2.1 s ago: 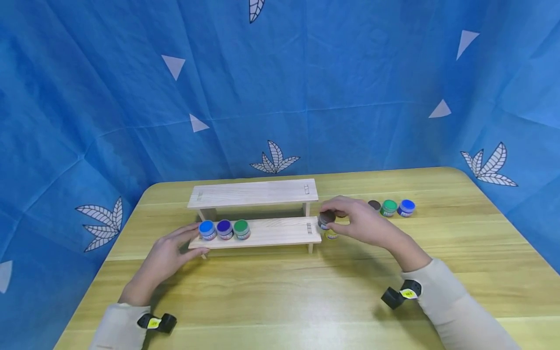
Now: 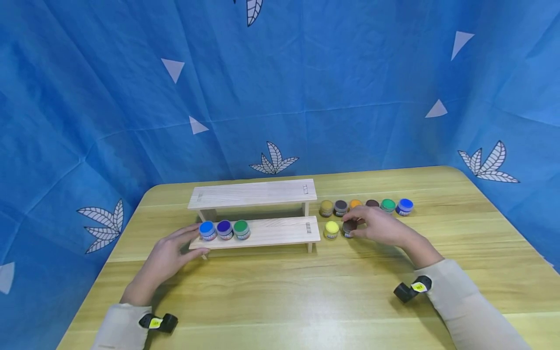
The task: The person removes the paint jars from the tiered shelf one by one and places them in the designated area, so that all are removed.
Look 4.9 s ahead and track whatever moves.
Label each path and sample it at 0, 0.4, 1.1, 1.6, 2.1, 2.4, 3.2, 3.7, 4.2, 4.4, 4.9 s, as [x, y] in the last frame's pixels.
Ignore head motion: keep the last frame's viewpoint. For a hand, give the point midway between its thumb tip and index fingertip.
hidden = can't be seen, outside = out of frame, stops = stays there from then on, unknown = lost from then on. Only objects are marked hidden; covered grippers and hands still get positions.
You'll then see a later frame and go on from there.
right hand: [346, 226] [346, 227] [341, 219] [314, 222] [282, 221] [269, 219] [242, 221] [239, 226] [238, 229] [240, 229] [247, 228]

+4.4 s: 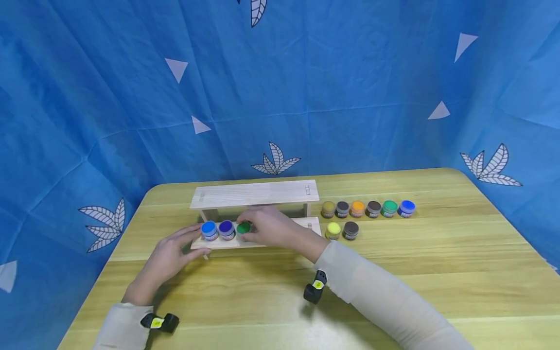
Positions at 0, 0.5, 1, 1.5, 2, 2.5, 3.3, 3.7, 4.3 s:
green paint jar: [244, 230] [253, 230] [268, 227] [286, 225] [306, 220] [329, 216] [359, 214] [367, 215] [369, 225]
right hand: [241, 229] [249, 228] [264, 228] [283, 223] [304, 217] [324, 214] [355, 211] [362, 211] [365, 222]

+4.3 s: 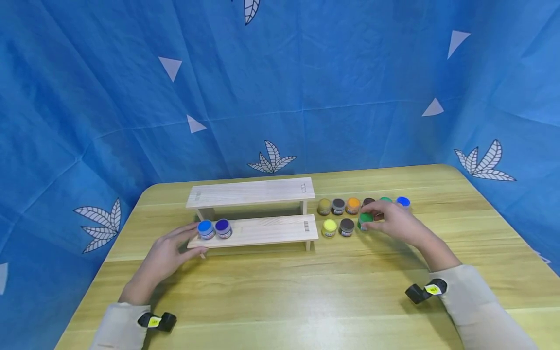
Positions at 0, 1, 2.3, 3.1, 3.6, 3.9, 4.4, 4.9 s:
dark purple paint jar: [223, 228] [223, 228] [223, 228] [223, 228] [223, 228] [223, 228] [223, 229] [234, 231]
right hand: [361, 219] [361, 217] [289, 226] [246, 223] [229, 222] [221, 224] [219, 228] [230, 230]

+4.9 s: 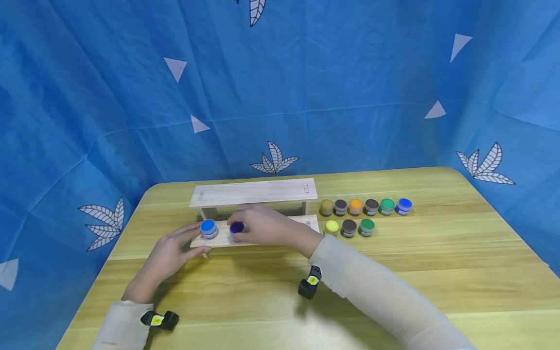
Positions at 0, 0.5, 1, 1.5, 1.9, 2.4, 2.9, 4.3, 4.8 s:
dark purple paint jar: [237, 230] [258, 227] [281, 223] [311, 218] [330, 218] [355, 214] [373, 214] [385, 226] [384, 227]
right hand: [233, 229] [253, 226] [276, 223] [306, 217] [325, 215] [351, 212] [370, 211] [380, 224] [380, 215]

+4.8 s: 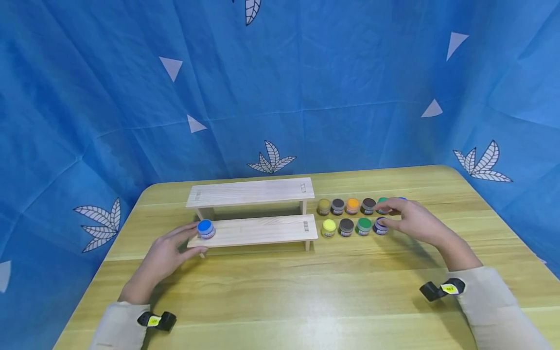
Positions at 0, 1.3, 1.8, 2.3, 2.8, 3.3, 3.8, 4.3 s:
light blue paint jar: [206, 229] [206, 229] [206, 229] [206, 229] [206, 229] [206, 228] [209, 230] [226, 225]
right hand: [377, 214] [290, 223] [252, 223] [226, 217] [210, 220] [201, 225] [206, 229] [224, 223]

